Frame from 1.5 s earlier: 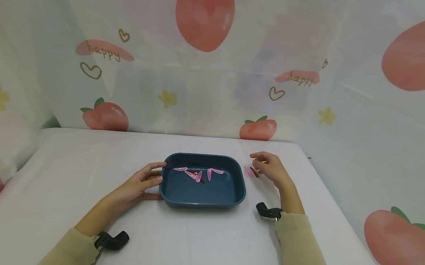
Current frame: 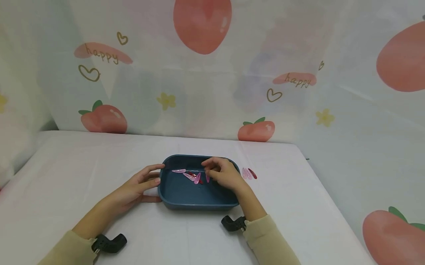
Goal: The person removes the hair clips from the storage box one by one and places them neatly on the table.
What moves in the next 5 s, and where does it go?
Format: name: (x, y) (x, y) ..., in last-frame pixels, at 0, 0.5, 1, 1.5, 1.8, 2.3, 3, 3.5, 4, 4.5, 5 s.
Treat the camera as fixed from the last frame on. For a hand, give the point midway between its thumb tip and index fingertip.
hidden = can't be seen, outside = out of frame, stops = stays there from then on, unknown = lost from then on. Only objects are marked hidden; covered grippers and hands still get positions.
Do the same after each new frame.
pink hair clip: (207, 177) (207, 178) (208, 178) (209, 173) (209, 171) (209, 170) (218, 168) (235, 160) (243, 157) (254, 155) (257, 159)
right hand: (212, 168) (210, 176) (211, 178) (211, 170) (211, 165) (213, 162) (223, 163) (239, 157) (248, 156) (258, 154) (263, 157)

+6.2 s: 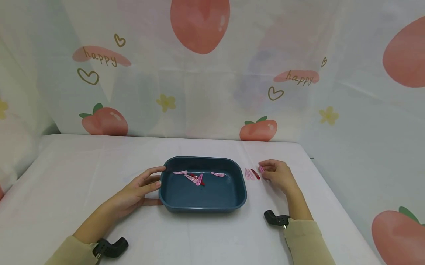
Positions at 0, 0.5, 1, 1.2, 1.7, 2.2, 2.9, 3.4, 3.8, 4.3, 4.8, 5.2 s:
light pink hair clip: (218, 174) (218, 174) (218, 174) (218, 174) (218, 174) (218, 174) (214, 177) (211, 180) (210, 177) (221, 166) (237, 156) (244, 153)
right hand: (267, 168) (268, 168) (268, 164) (263, 159) (238, 156) (222, 163) (218, 174) (218, 177) (216, 173) (227, 162) (244, 154) (251, 151)

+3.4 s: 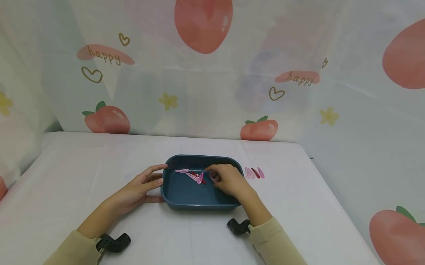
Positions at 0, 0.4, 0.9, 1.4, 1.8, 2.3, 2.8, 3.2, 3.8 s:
light pink hair clip: (212, 178) (211, 176) (222, 164) (238, 155) (245, 152) (253, 151) (262, 151) (266, 157) (267, 166)
right hand: (219, 176) (217, 171) (228, 161) (245, 153) (252, 150) (259, 149) (268, 149) (272, 153) (274, 165)

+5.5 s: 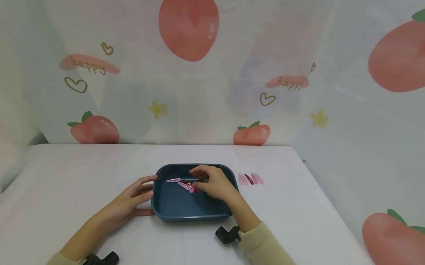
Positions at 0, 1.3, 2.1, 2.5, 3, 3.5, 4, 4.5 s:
pink hair clip: (193, 188) (199, 187) (199, 184) (215, 172) (238, 161) (241, 161) (245, 161) (250, 160)
right hand: (200, 178) (202, 188) (205, 182) (220, 169) (242, 160) (246, 159) (250, 159) (255, 157)

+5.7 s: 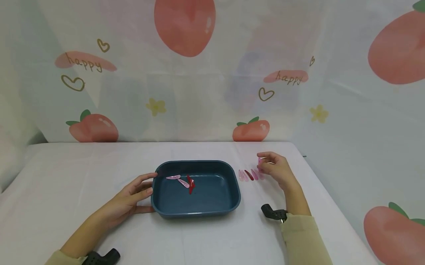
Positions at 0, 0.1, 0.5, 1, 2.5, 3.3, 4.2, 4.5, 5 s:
pink hair clip: (260, 162) (260, 163) (264, 167) (264, 171) stops
right hand: (266, 159) (266, 160) (269, 162) (269, 166) (209, 161) (198, 185) (198, 192) (200, 188) (201, 186)

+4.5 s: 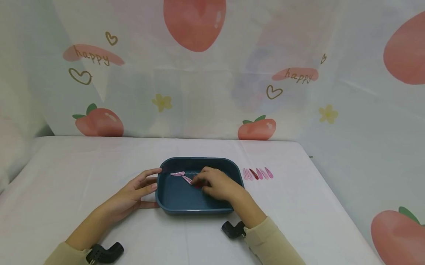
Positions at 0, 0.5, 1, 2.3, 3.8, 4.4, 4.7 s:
red hair clip: (201, 182) (201, 181) (201, 180) hidden (223, 153) (229, 149) (238, 154)
right hand: (205, 186) (205, 184) (205, 181) (205, 173) (226, 153) (232, 149) (241, 153)

